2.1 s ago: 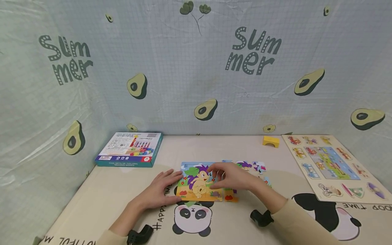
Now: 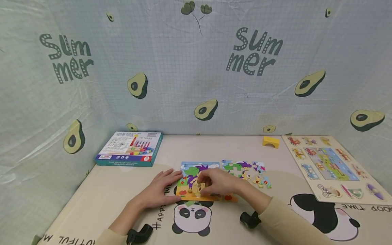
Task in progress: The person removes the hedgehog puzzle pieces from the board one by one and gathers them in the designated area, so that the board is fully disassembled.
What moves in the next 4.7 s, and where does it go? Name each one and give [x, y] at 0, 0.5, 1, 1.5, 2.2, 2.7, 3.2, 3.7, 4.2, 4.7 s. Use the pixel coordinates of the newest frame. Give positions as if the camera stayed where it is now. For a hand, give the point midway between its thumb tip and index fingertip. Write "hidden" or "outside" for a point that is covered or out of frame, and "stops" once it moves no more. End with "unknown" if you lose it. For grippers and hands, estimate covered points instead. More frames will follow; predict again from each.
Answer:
yellow hedgehog belly puzzle piece: [198, 189] [198, 189] [199, 185] [212, 182] [233, 182] [246, 183] [248, 190] [248, 194] stops
right hand: [196, 189] [194, 188] [197, 184] [209, 181] [231, 180] [242, 181] [245, 187] [244, 192] [243, 194] [242, 197]

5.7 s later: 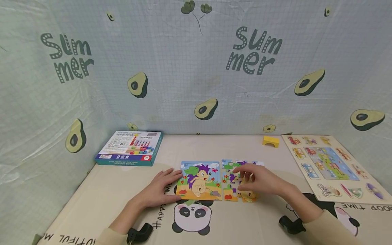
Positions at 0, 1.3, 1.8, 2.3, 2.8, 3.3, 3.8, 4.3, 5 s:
orange and green corner puzzle piece: [214, 193] [214, 193] [213, 190] [213, 189] [213, 188] [217, 187] [233, 183] [250, 182] [266, 189]
right hand: [233, 181] [208, 188] [208, 187] [209, 184] [208, 183] [216, 181] [232, 179] [248, 180] [263, 186]

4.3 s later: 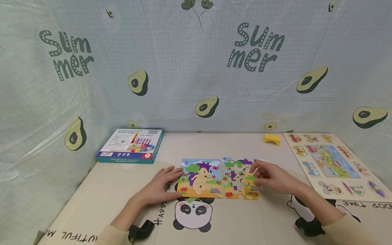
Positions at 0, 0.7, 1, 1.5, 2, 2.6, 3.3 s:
orange and green corner puzzle piece: [251, 180] [267, 187] [269, 192] stops
right hand: [249, 178] [264, 184] [266, 186] [264, 189] [263, 194] stops

